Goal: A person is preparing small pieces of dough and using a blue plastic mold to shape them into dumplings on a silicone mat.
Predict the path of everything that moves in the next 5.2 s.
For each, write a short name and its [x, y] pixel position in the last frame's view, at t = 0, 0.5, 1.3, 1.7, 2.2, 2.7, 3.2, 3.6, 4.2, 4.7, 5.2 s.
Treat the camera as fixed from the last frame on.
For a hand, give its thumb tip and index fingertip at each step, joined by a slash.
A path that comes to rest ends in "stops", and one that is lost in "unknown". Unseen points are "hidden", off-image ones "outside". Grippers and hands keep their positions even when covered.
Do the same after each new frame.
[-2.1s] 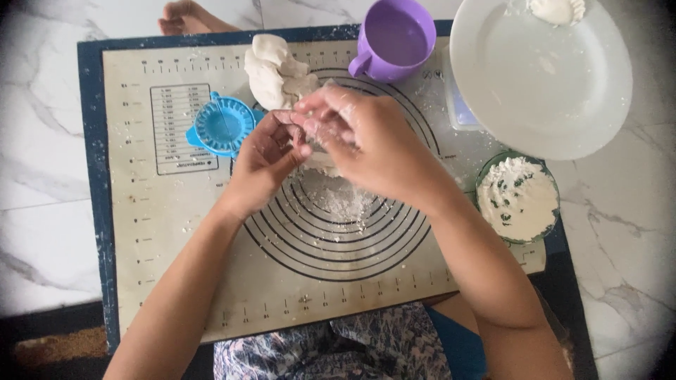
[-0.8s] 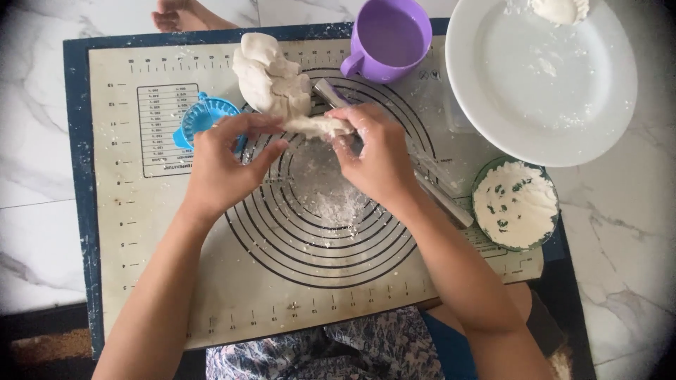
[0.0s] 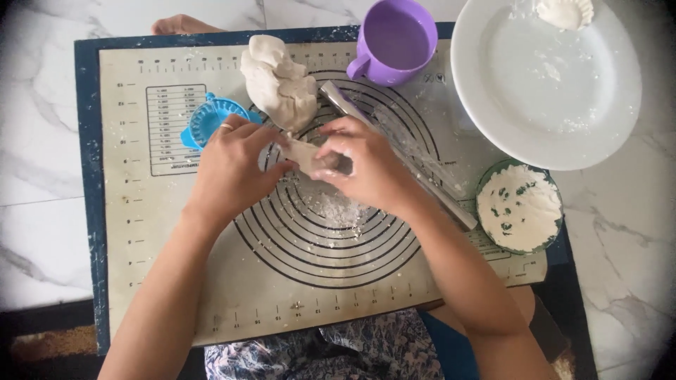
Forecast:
small piece of dough: [306, 156] [302, 157] [298, 153] [298, 150] [313, 169] [318, 170] [314, 165] [315, 163] [314, 160] [316, 155] [305, 160]
left hand: [289, 162]/[280, 141] [291, 172]/[284, 142] [289, 154]/[284, 143] [288, 153]/[284, 145] [296, 160]/[296, 148] [331, 203]/[305, 138] [316, 183]/[305, 148] [315, 172]/[304, 154] [310, 159]/[299, 156] [307, 157]/[300, 149] [312, 178]/[305, 149]
right hand: [322, 173]/[321, 154] [314, 177]/[309, 149] [310, 162]/[306, 150] [313, 160]/[307, 145] [338, 191]/[323, 148] [335, 194]/[318, 146] [325, 188]/[314, 156] [320, 173]/[315, 158] [334, 166]/[318, 155] [327, 165]/[318, 153] [334, 175]/[320, 159]

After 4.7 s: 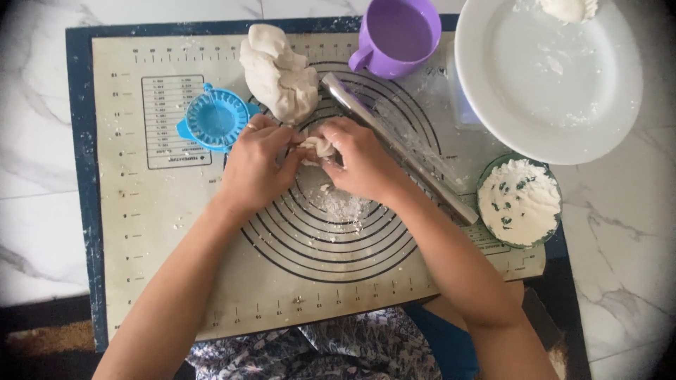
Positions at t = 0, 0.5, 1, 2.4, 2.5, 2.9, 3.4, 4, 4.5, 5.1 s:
small piece of dough: [316, 148] [305, 153] [312, 162] [309, 161] [314, 150] [314, 125] [326, 124] [314, 144] [306, 137] [320, 157]
left hand: [306, 149]/[299, 141] [312, 171]/[305, 141] [311, 185]/[293, 138] [296, 169]/[293, 156] [303, 156]/[297, 143] [264, 130]/[259, 110] [289, 129]/[275, 123] [268, 123]/[266, 125] [278, 100]/[252, 70] [282, 115]/[248, 76]
right hand: [327, 158]/[317, 145] [334, 168]/[319, 151] [322, 188]/[310, 139] [324, 169]/[310, 153] [331, 162]/[319, 146] [323, 137]/[318, 118] [334, 138]/[327, 118] [331, 155]/[317, 147] [317, 154]/[311, 136] [329, 163]/[320, 152]

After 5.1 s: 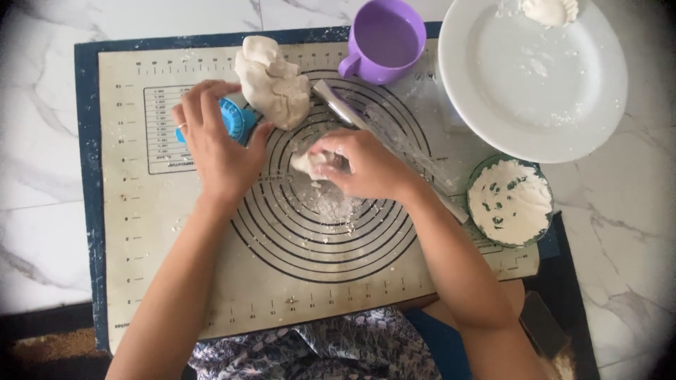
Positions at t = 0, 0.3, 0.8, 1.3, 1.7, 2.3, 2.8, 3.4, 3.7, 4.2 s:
small piece of dough: [312, 164] [323, 136] [295, 159] [310, 169] [318, 164] [320, 164] [262, 133] [258, 128] [258, 125] [257, 122]
clear plastic knife: [407, 147] [407, 147] [407, 147] [407, 147] [383, 113] [383, 112] [335, 134] [324, 138] [312, 154] [325, 146]
left hand: [275, 125]/[239, 89] [266, 119]/[258, 106] [261, 120]/[253, 107] [313, 200]/[307, 150] [325, 183]/[314, 152] [325, 173]/[314, 155] [277, 131]/[256, 127] [271, 125]/[250, 121] [270, 122]/[249, 119] [267, 118]/[250, 120]
right hand: [319, 170]/[311, 159] [326, 144]/[324, 127] [305, 164]/[299, 155] [324, 169]/[321, 160] [389, 129]/[396, 119] [397, 129]/[401, 127] [352, 148]/[349, 143] [345, 153]/[336, 140] [329, 159]/[323, 160] [338, 150]/[332, 148]

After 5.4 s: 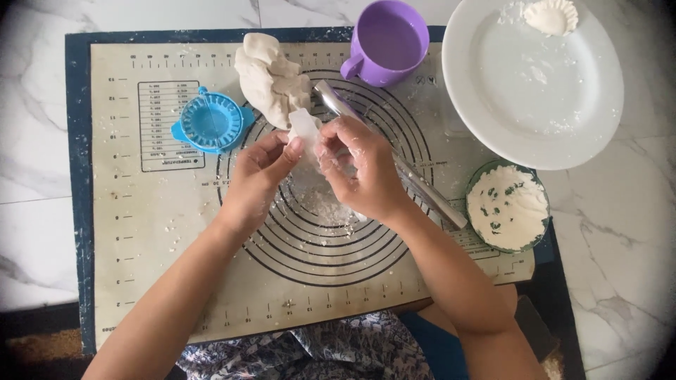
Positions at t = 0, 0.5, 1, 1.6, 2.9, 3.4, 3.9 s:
small piece of dough: [294, 137] [301, 131] [303, 143] [301, 152] [288, 132] [275, 133] [274, 130]
clear plastic knife: [316, 148] [328, 156] [329, 148] [316, 148] [318, 135] [310, 151] [375, 102]
left hand: [303, 139]/[311, 145] [293, 130]/[306, 141] [298, 140]/[313, 147] [303, 140]/[318, 147] [293, 138]/[302, 131] [270, 125]/[286, 120] [266, 125]/[279, 115]
right hand: [319, 149]/[317, 145] [330, 142]/[334, 143] [322, 137]/[328, 133] [310, 142]/[323, 135] [322, 148]/[321, 139] [310, 156]/[306, 159] [394, 117]/[383, 115]

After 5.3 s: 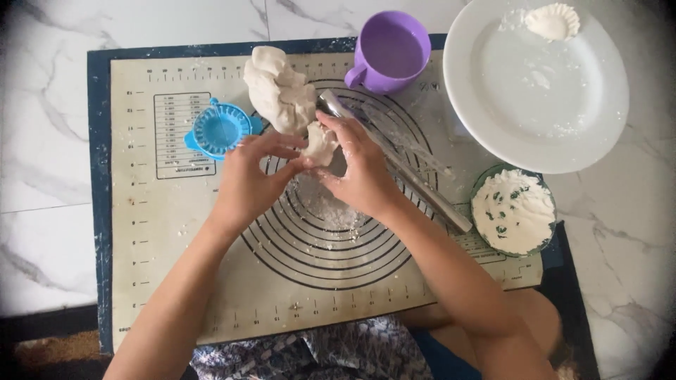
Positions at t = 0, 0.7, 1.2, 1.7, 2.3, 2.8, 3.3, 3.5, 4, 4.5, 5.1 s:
small piece of dough: [320, 145] [312, 164] [316, 164] [310, 163] [310, 157] [316, 172] [314, 174] [315, 171] [318, 167] [312, 169] [320, 173]
left hand: [309, 164]/[305, 146] [307, 191]/[309, 144] [303, 178]/[305, 155] [294, 165]/[299, 155] [293, 161]/[298, 153] [314, 191]/[306, 158] [318, 191]/[304, 165] [317, 185]/[303, 166] [323, 171]/[305, 167] [310, 186]/[304, 151] [311, 178]/[310, 161]
right hand: [305, 168]/[317, 113] [313, 188]/[312, 144] [321, 177]/[316, 152] [324, 170]/[313, 153] [329, 164]/[311, 143] [340, 189]/[327, 170] [327, 184]/[309, 161] [327, 181]/[312, 161] [339, 172]/[317, 155] [344, 179]/[318, 153] [338, 181]/[327, 161]

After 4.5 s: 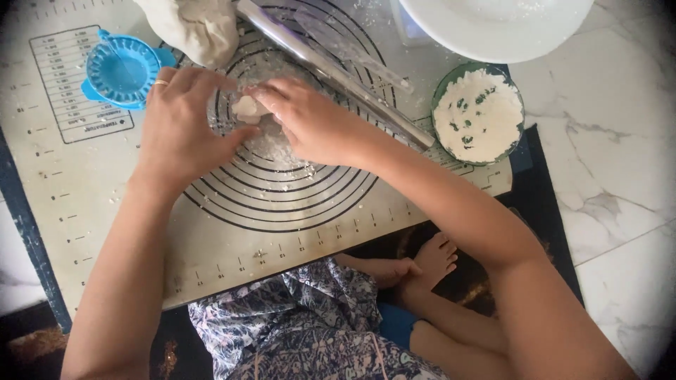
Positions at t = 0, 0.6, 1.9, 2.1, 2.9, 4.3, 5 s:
small piece of dough: [249, 109] [255, 111] [251, 101] [253, 100] [249, 91] [250, 111] [256, 114]
left hand: [250, 130]/[232, 86] [247, 119]/[241, 98] [254, 117]/[235, 84] [252, 113]/[237, 85] [241, 97]/[236, 89] [253, 139]/[237, 89] [258, 132]/[244, 106]
right hand: [290, 118]/[252, 88] [274, 117]/[256, 94] [264, 119]/[237, 81] [265, 117]/[246, 85] [277, 94]/[246, 79] [274, 128]/[244, 83] [267, 134]/[248, 99]

